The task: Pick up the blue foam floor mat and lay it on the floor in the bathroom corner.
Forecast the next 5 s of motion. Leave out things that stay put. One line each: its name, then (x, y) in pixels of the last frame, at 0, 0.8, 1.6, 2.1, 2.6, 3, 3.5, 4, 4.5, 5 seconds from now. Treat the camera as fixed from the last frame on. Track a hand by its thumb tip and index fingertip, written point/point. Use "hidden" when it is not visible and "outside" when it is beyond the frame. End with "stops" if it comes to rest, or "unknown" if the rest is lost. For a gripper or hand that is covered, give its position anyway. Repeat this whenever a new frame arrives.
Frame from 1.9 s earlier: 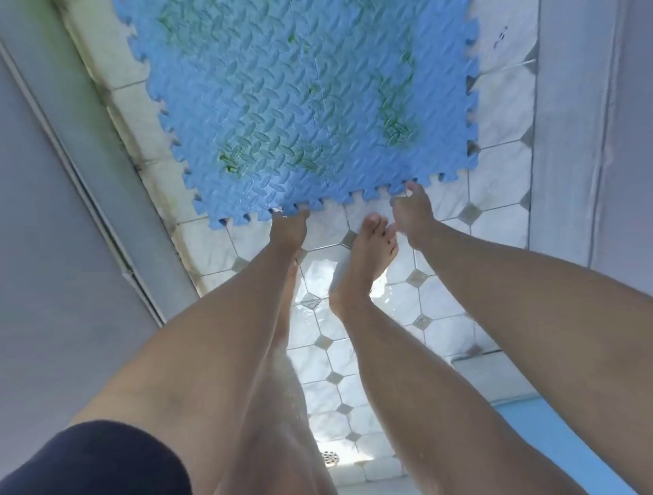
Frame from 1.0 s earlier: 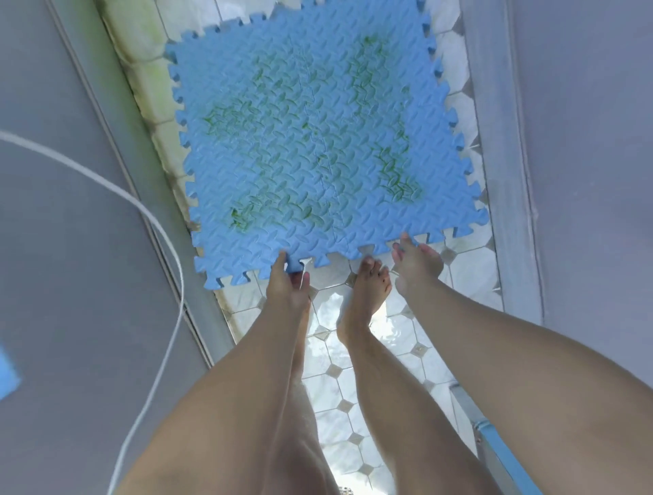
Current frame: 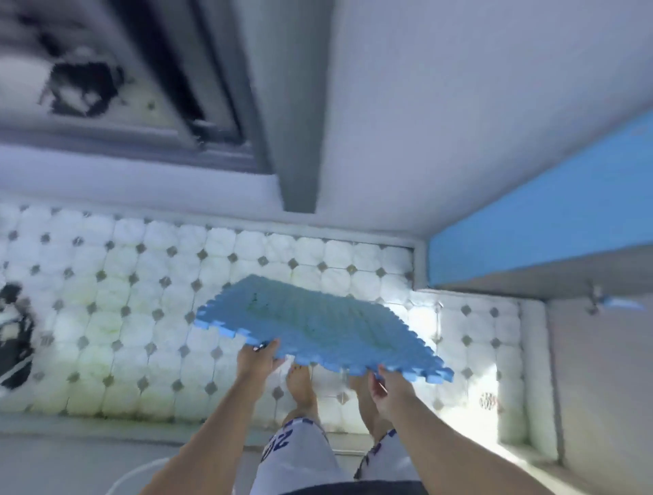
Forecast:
blue foam floor mat: (321, 325) (447, 376) (479, 368) (479, 368) (457, 365) stops
pink spray bottle: hidden outside outside outside outside outside outside (491, 344) (400, 320) (391, 311)
dark gray rag with yellow trim: hidden outside outside outside outside outside outside (536, 444) (456, 388) (502, 368)
left hand: (278, 342)/(273, 344) (535, 372)/(526, 362) (520, 352)/(499, 333) (532, 362)/(512, 349) outside outside outside (566, 393)/(557, 381) (433, 337)/(427, 328) (432, 331)/(423, 318)
right hand: (374, 366)/(376, 369) (581, 487)/(572, 485) (529, 442)/(517, 451) (531, 454)/(529, 453) outside outside outside (580, 457)/(573, 451) (472, 393)/(468, 390) (507, 369)/(504, 366)

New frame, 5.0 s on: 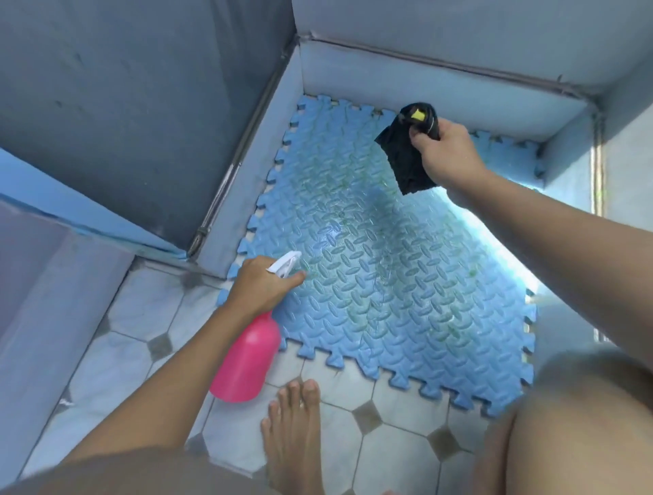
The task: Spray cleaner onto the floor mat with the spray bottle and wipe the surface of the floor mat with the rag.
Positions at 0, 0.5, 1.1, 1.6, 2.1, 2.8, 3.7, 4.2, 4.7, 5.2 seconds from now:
pink spray bottle: (250, 347) (223, 375) (222, 368) (235, 365) (235, 372) (208, 383) (197, 379) (205, 378) (237, 358) (260, 356)
dark gray rag with yellow trim: (408, 150) (375, 182) (390, 178) (381, 182) (378, 186) (371, 188) (273, 315) (310, 252) (373, 208) (454, 187)
left hand: (305, 271)/(270, 286) (266, 284)/(235, 302) (299, 313)/(267, 320) (307, 301)/(272, 304) (300, 292)/(262, 305) (266, 299)/(232, 315) (229, 282)/(207, 305) (247, 285)/(222, 302) (311, 292)/(281, 304) (352, 320)/(312, 314)
right hand: (410, 129)/(403, 136) (376, 166)/(369, 169) (389, 165)/(384, 167) (387, 170)/(381, 170) (383, 177)/(378, 176) (371, 182)/(366, 181) (269, 355)/(252, 340) (297, 288)/(283, 274) (374, 211)/(368, 209) (460, 176)/(454, 179)

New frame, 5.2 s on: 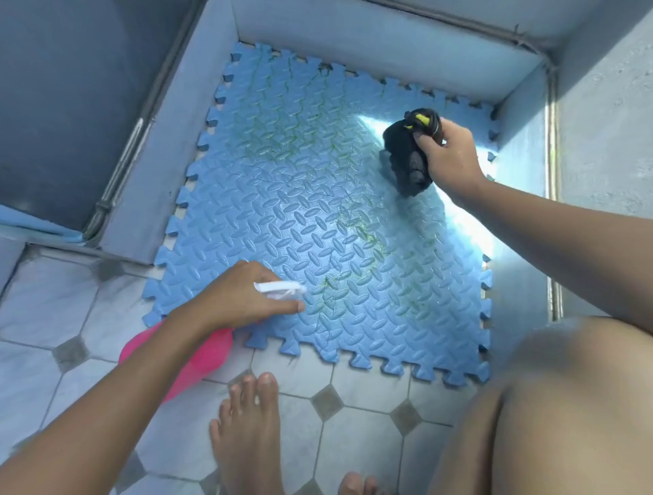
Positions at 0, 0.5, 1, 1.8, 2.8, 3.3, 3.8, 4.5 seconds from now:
pink spray bottle: (199, 352) (228, 351) (257, 361) (252, 350) (245, 345) (301, 299) (289, 298) (270, 287)
dark gray rag with yellow trim: (410, 151) (465, 162) (471, 188) (465, 196) (354, 272) (468, 202) (463, 199) (461, 202)
left hand: (304, 302)/(259, 299) (328, 289)/(279, 284) (360, 309)/(319, 302) (339, 256)/(309, 276) (321, 253)/(309, 258) (417, 278)/(372, 268) (384, 248)/(351, 249) (350, 200)/(313, 213)
right hand: (417, 134)/(410, 138) (479, 145)/(471, 139) (492, 177)/(480, 172) (470, 191)/(478, 181) (363, 309)/(338, 299) (473, 217)/(472, 202) (465, 224)/(457, 210) (452, 221)/(450, 207)

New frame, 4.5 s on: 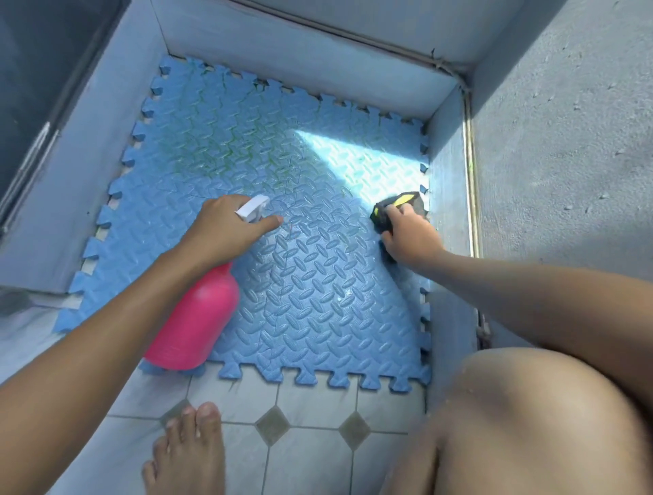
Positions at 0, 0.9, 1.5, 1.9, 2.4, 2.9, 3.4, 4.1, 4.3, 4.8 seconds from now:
pink spray bottle: (199, 309) (193, 308) (203, 292) (234, 247) (250, 215) (253, 181) (247, 179) (249, 194) (252, 193) (227, 192)
dark gray rag with yellow trim: (396, 212) (283, 284) (351, 223) (403, 201) (401, 192) (399, 191) (400, 190) (395, 229) (398, 155) (370, 136)
left hand: (283, 215)/(245, 229) (262, 203)/(236, 223) (287, 197)/(257, 220) (321, 173)/(286, 186) (332, 145)/(295, 156) (328, 125)/(293, 122) (325, 130)/(291, 125) (331, 134)/(297, 137) (332, 131)/(300, 139) (297, 111)/(267, 142)
right hand: (389, 230)/(387, 217) (292, 293)/(280, 294) (324, 231)/(338, 217) (385, 193)/(421, 193) (389, 191)/(415, 179) (387, 193)/(414, 180) (375, 191)/(409, 182) (382, 245)/(399, 218) (386, 156)/(406, 146) (358, 147)/(364, 134)

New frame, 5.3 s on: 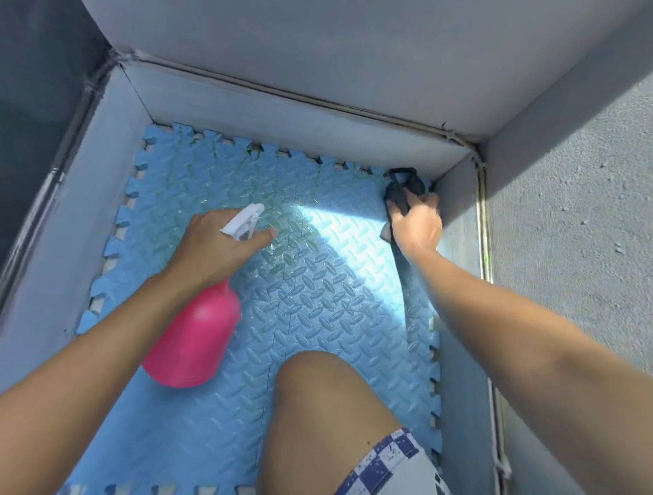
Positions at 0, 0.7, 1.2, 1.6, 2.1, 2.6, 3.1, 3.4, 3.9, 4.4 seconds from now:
pink spray bottle: (199, 325) (137, 371) (121, 355) (126, 354) (126, 355) (111, 347) (101, 365) (92, 365) (104, 372) (106, 377)
dark gray rag with yellow trim: (403, 199) (353, 196) (288, 271) (312, 161) (300, 197) (298, 164) (174, 144) (195, 231) (231, 274) (301, 194)
left hand: (274, 228)/(231, 242) (236, 283)/(183, 295) (208, 243)/(159, 263) (214, 245)/(167, 261) (201, 240)/(153, 269) (168, 219)/(128, 255) (161, 247)/(132, 256) (140, 241)/(122, 248) (173, 258)/(139, 274) (183, 259)/(150, 281)
right hand: (390, 204)/(402, 191) (340, 201)/(345, 184) (271, 304)/(269, 277) (294, 174)/(304, 159) (288, 215)/(286, 200) (273, 175)/(291, 155) (151, 171)/(160, 151) (201, 259)/(182, 244) (239, 305)/(222, 289) (330, 165)/(340, 151)

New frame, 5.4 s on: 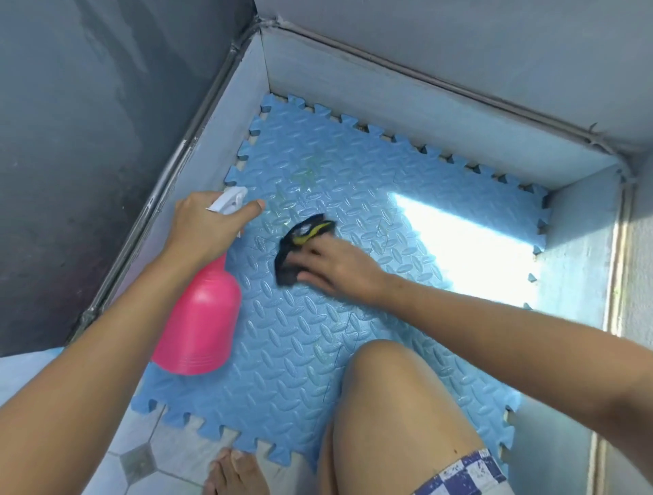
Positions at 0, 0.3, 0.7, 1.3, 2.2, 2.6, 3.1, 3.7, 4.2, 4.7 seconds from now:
pink spray bottle: (202, 309) (199, 309) (195, 311) (173, 356) (177, 344) (194, 340) (211, 327) (233, 309) (174, 360) (152, 398)
dark gray rag with yellow trim: (301, 248) (317, 136) (269, 248) (291, 112) (286, 114) (300, 228) (320, 240) (509, 186) (281, 267) (421, 205)
left hand: (260, 197)/(240, 219) (256, 199)/(235, 217) (247, 199)/(231, 212) (225, 236)/(190, 269) (229, 220)/(195, 253) (266, 229)/(225, 251) (298, 231)/(262, 247) (324, 225)/(284, 238) (255, 252)/(226, 267) (266, 333)/(225, 326)
right hand: (301, 270)/(293, 253) (321, 143)/(326, 128) (275, 262)/(265, 246) (300, 112)/(307, 101) (292, 123)/(299, 113) (313, 231)/(301, 216) (328, 253)/(323, 233) (512, 198)/(522, 196) (290, 281)/(280, 261) (425, 216)/(433, 201)

